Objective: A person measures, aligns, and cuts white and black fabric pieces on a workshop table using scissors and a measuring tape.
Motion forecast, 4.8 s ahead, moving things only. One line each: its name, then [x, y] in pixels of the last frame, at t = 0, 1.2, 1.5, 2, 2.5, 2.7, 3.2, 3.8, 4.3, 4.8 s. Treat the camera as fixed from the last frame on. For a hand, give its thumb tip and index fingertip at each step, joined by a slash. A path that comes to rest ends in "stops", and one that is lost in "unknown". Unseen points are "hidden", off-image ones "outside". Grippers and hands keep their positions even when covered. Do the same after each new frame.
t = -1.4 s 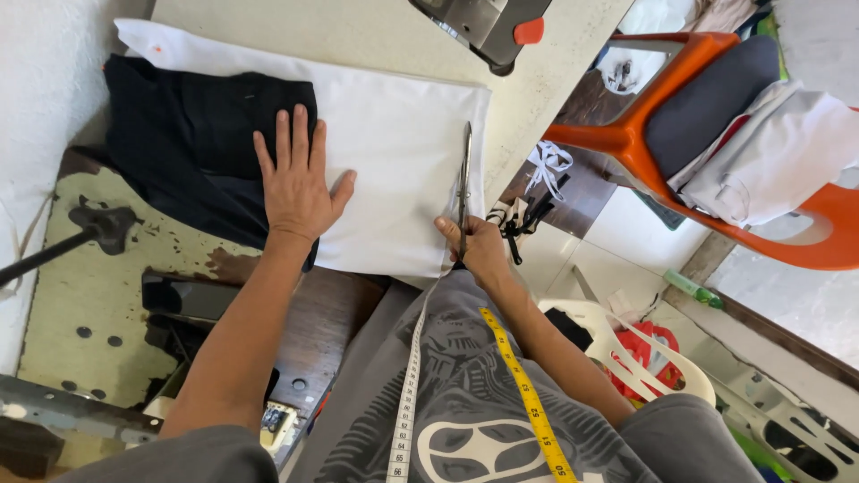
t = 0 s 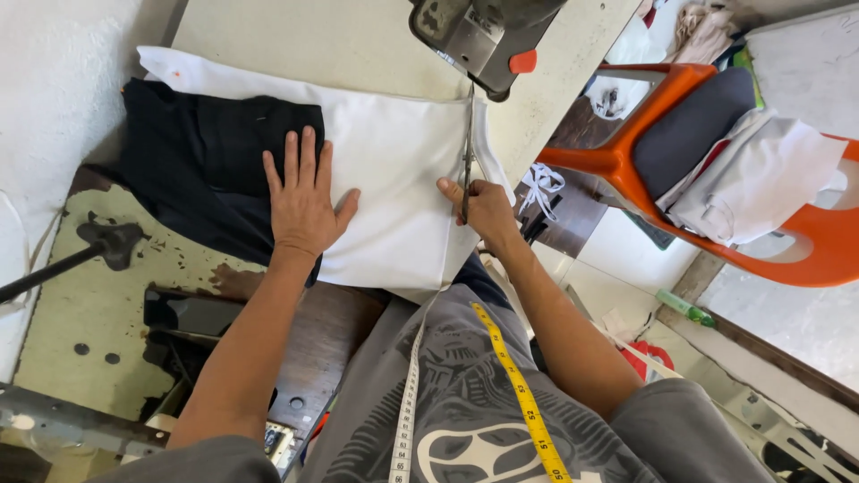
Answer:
metal scissors: [467, 161] [497, 198] [521, 242] [484, 253] [520, 247] [522, 251] [519, 258] [501, 219] [509, 212] [505, 201]
white fabric piece: [383, 174] [383, 174] [383, 174] [383, 174] [428, 213] [432, 213] [434, 200] [435, 202] [440, 201] [442, 201]
left hand: [356, 187]/[329, 140] [378, 219]/[361, 170] [399, 220]/[384, 172] [469, 174]/[474, 149] [492, 159]/[491, 159] [483, 162]/[481, 163] [475, 143]/[469, 147] stops
right hand: [439, 177]/[461, 206] [466, 219]/[483, 249] [498, 236]/[499, 261] [462, 274]/[480, 294] [496, 265]/[508, 294] [498, 277]/[507, 300] [495, 283]/[513, 305] [475, 245]/[499, 267] [483, 234]/[496, 260] [478, 222]/[503, 207]

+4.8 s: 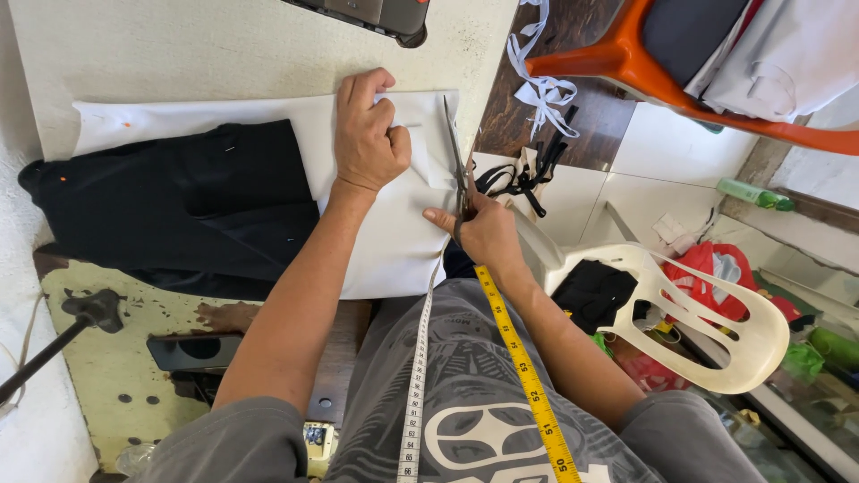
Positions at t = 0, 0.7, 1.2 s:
left hand: [386, 129]/[381, 134] [385, 128]/[381, 133] [408, 107]/[404, 108]
right hand: [427, 213]/[465, 177] [434, 204]/[463, 230] [438, 199]/[464, 229]

